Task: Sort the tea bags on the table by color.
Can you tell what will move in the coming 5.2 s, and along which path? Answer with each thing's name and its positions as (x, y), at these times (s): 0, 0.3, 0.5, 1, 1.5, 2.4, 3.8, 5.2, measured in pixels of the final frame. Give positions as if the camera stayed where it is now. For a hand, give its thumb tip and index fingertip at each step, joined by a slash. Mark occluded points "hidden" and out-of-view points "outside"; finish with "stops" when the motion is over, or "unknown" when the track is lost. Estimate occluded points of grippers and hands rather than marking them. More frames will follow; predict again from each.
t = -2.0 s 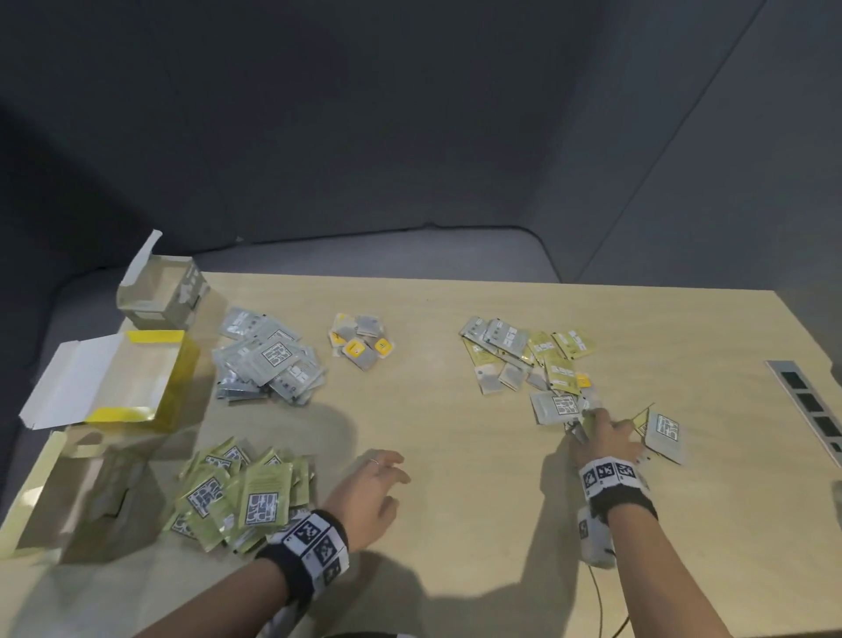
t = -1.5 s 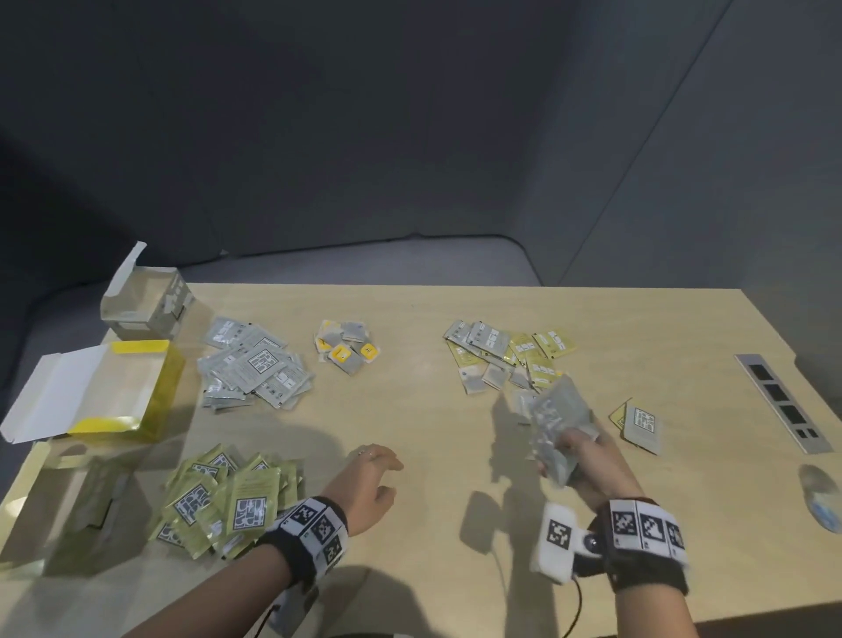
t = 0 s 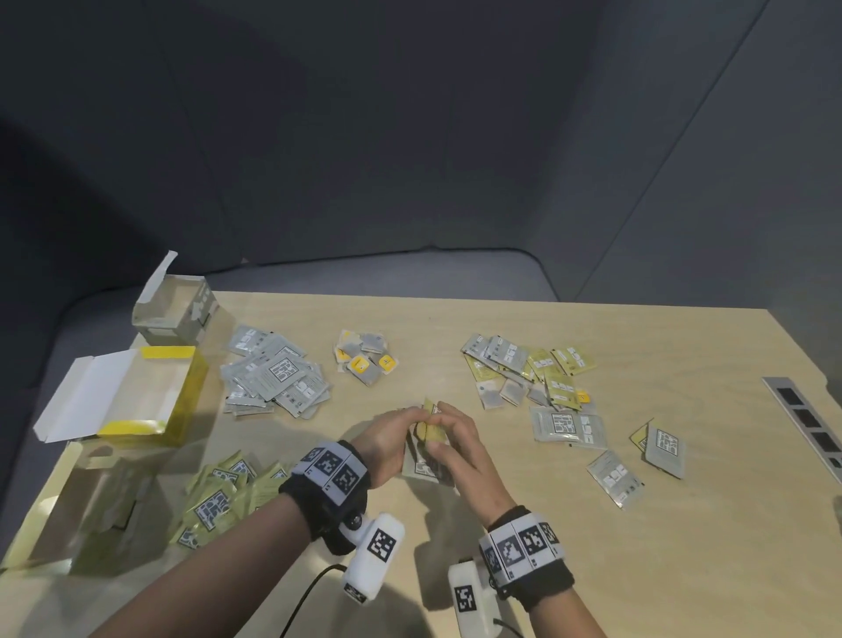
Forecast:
bunch of gray tea bags: (422, 456) (410, 410) (368, 395) (269, 348) hidden hidden hidden hidden
bunch of yellow tea bags: (429, 424) (434, 446) (449, 453) (425, 454) (314, 473) (264, 481) hidden hidden
yellow tea bag: hidden hidden hidden hidden hidden hidden (408, 448) (402, 501)
bunch of gray tea bags: (497, 353) (497, 353) (497, 353) (497, 353) (497, 353) (497, 353) (497, 353) (489, 369)
left hand: (430, 415)/(447, 426) (417, 416)/(422, 409) (367, 388)/(354, 366) (270, 354)/(264, 330) (307, 470)/(322, 440) (321, 517)/(329, 506) (387, 411)/(396, 397) (320, 476)/(332, 462)
right hand: (427, 448)/(419, 423) (429, 449)/(446, 417) (453, 443)/(452, 434) (441, 451)/(447, 438) (460, 449)/(458, 444) (520, 383)/(526, 363) (419, 430)/(422, 414) (501, 373)/(499, 352)

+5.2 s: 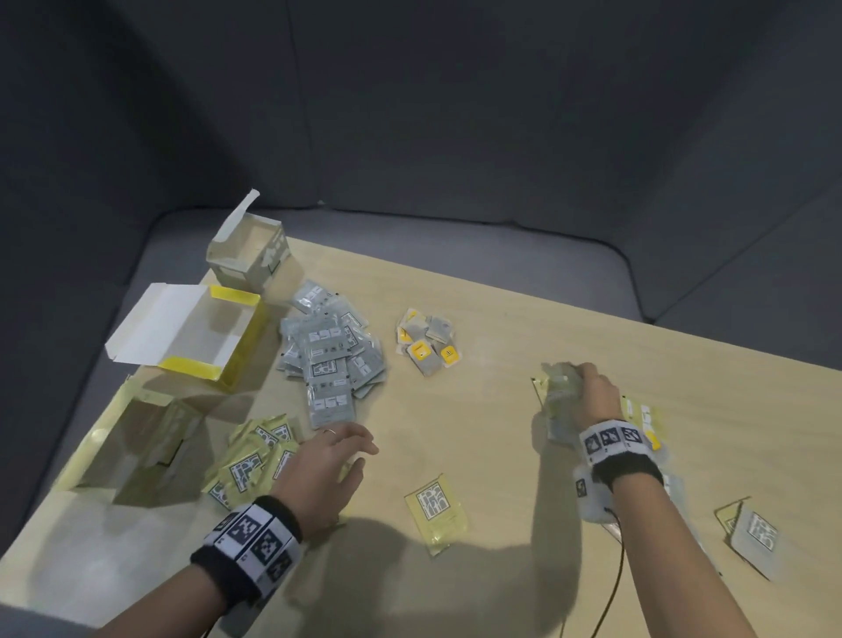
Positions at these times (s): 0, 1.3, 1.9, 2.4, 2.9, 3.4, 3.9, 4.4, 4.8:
bunch of gray tea bags: (563, 392) (340, 326) hidden hidden hidden hidden hidden hidden hidden
yellow tea bag: hidden (492, 487) (338, 468) (381, 531) stops
bunch of small tea bags with orange tags: hidden (621, 487) (621, 487) (617, 475) (635, 476) (486, 467) (445, 459) stops
small tea bag with orange tag: hidden hidden hidden hidden hidden hidden (635, 447) (578, 423) (568, 430)
left hand: (360, 468)/(374, 458) (338, 330)/(330, 290) (330, 463)/(344, 439) (363, 502)/(382, 483) (447, 477)/(458, 468) (484, 440)/(491, 444) (445, 437)/(458, 444) (443, 433)/(456, 437) (441, 438)/(452, 439)
right hand: (576, 399)/(578, 375) (505, 473)/(499, 465) (530, 479)/(527, 470) (603, 467)/(599, 442) (600, 462)/(609, 444) (564, 442)/(580, 415) (632, 456)/(643, 454) (548, 432)/(588, 430) (576, 435)/(579, 424)

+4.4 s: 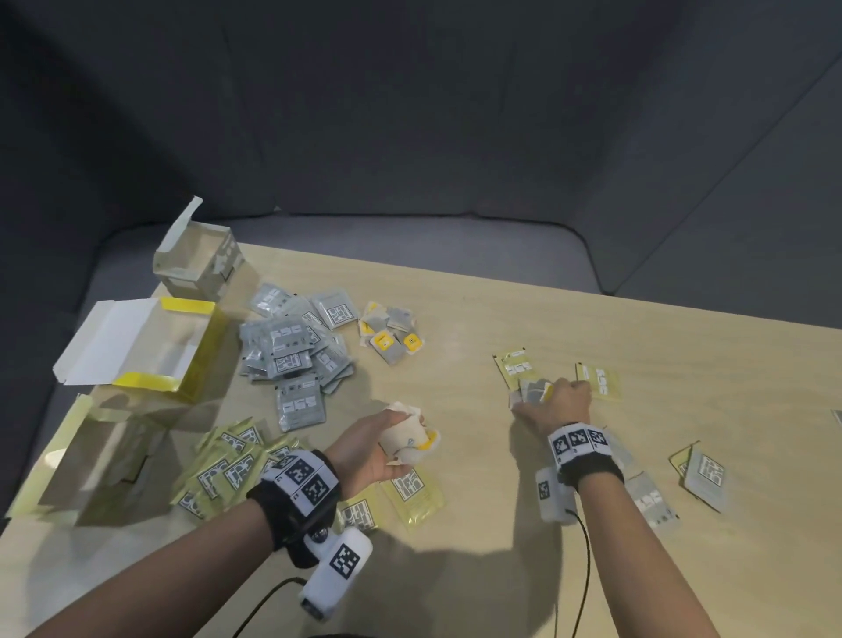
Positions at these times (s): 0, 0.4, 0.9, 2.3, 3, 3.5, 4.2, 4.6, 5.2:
bunch of small tea bags with orange tags: (409, 434) (407, 439) (403, 437) (389, 426) (395, 328) (425, 340) (413, 339) stops
small tea bag with orange tag: (539, 392) (531, 400) (520, 407) hidden hidden hidden hidden hidden hidden
bunch of gray tea bags: hidden hidden (609, 475) (609, 475) (609, 475) (609, 475) (588, 462) (590, 476) (443, 449)
left hand: (407, 415)/(421, 418) (407, 420)/(418, 420) (401, 420)/(414, 417) (391, 437)/(399, 418) (407, 356)/(414, 324) (423, 368)/(441, 334) (407, 472)/(421, 444) (409, 472)/(421, 447) (439, 429)/(437, 412)
right hand: (512, 404)/(549, 398) (537, 403)/(540, 393) (529, 428)/(521, 412) (520, 520)/(522, 513) (518, 529)/(523, 524) (516, 528)/(522, 529) (558, 470)/(606, 454) (580, 486)/(596, 473) (446, 454)/(459, 433)

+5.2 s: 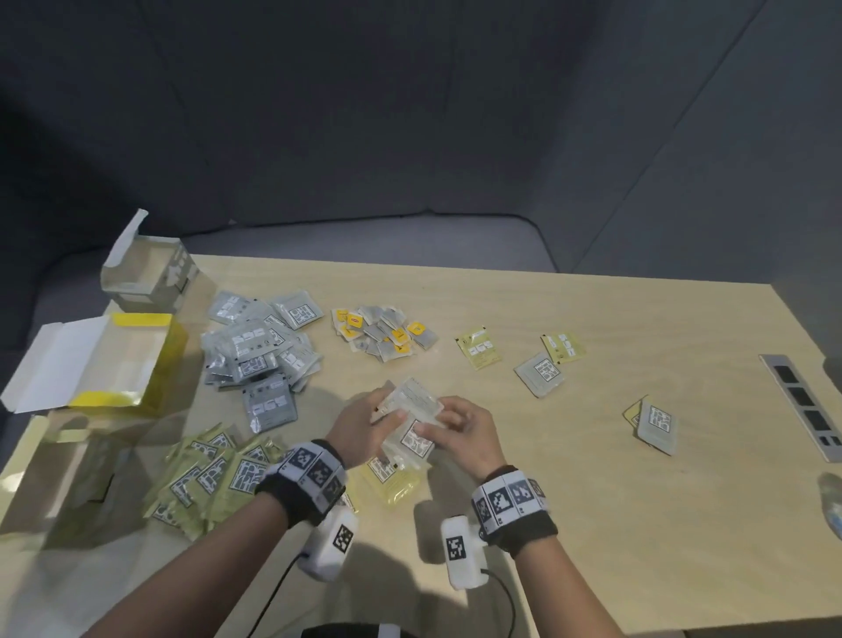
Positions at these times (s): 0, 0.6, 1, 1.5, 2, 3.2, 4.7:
bunch of gray tea bags: (409, 421) (248, 312) hidden hidden hidden hidden hidden
yellow tea bag: (478, 347) (478, 347) (478, 347) (507, 348) (537, 348) (489, 369) hidden
yellow tea bag: (562, 347) (562, 347) (562, 347) (562, 347) (562, 347) (523, 415) hidden
gray and yellow tea bag pair: (655, 425) (655, 425) (641, 409) (626, 391) (611, 344) (559, 363) (387, 434)
left hand: (407, 408)/(405, 393) (259, 346)/(261, 305) (459, 353)/(471, 335) (481, 356)/(497, 327) (533, 369)/(533, 356) (461, 347)/(470, 347) (366, 435)/(362, 417)
right hand: (416, 431)/(426, 410) (549, 384)/(557, 375) (632, 407)/(645, 412) (622, 400)/(642, 408) (608, 363)/(618, 347) (510, 369)/(527, 355) (390, 438)/(384, 426)

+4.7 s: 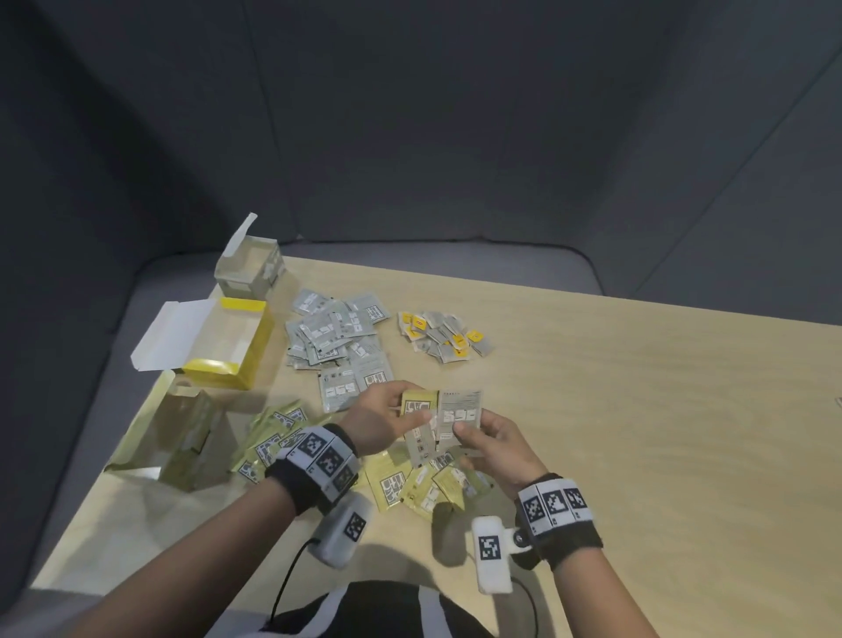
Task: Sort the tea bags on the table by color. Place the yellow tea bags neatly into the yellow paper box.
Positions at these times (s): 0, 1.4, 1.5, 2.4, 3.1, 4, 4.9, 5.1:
pale yellow paper box: (164, 431) (164, 431) (164, 431) (200, 356) (534, 426) stops
gray and yellow tea bag pair: (455, 414) (353, 344) (351, 362) hidden hidden hidden hidden hidden
stack of yellow tea bags: (428, 484) (428, 484) (428, 484) (428, 484) (428, 484) (414, 433) (425, 374) (381, 392)
left hand: (433, 417)/(430, 400) (345, 342)/(352, 321) (341, 368)/(348, 355) (224, 399)/(243, 373) (423, 480)/(447, 449) (430, 415)/(417, 425) (446, 363)/(457, 365) (389, 390)/(399, 357)
right hand: (453, 424)/(447, 414) (528, 471)/(529, 467) (524, 479)/(526, 469) (518, 492)/(523, 472) (539, 458)/(557, 411) (481, 476)/(459, 441) (429, 407)/(422, 392) (442, 438)/(440, 424)

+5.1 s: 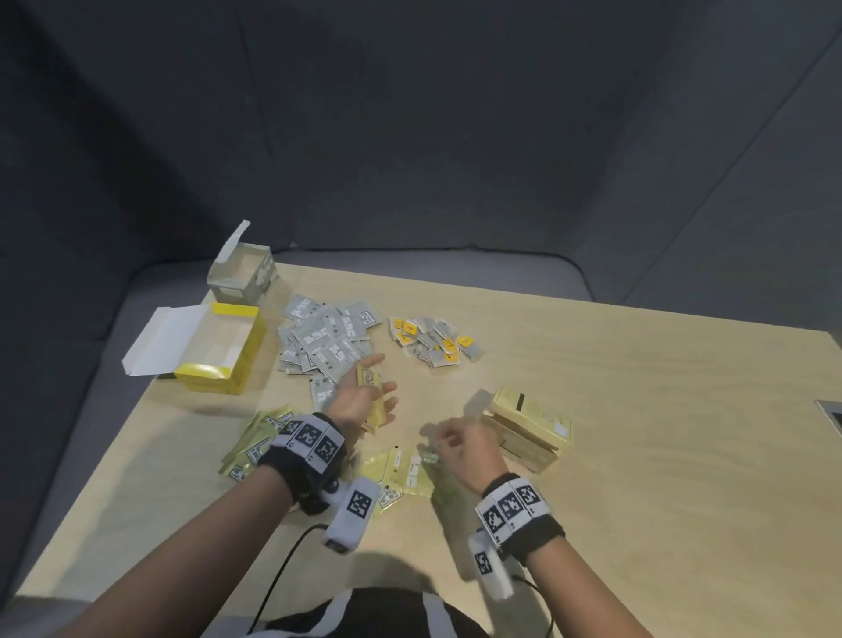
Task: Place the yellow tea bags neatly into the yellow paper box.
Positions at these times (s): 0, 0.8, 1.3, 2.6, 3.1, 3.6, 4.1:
stack of yellow tea bags: (372, 395) (401, 420) (389, 416) (323, 374) (285, 381) (269, 399) (367, 416)
yellow tea bag: hidden (382, 475) (382, 475) (381, 378) hidden hidden hidden
bunch of yellow tea bags: hidden hidden hidden hidden (318, 444) (333, 453) (441, 441)
left hand: (380, 393)/(390, 361) (421, 380)/(429, 401) (392, 363)/(406, 366) (351, 362)/(346, 348) (288, 355)/(284, 335) (280, 377)/(279, 369) (389, 393)/(392, 389)
right hand: (432, 440)/(430, 427) (405, 433)/(407, 413) (405, 405)/(401, 400) (399, 385)/(406, 384) (335, 421)/(342, 417) (347, 469)/(342, 431) (441, 447)/(441, 442)

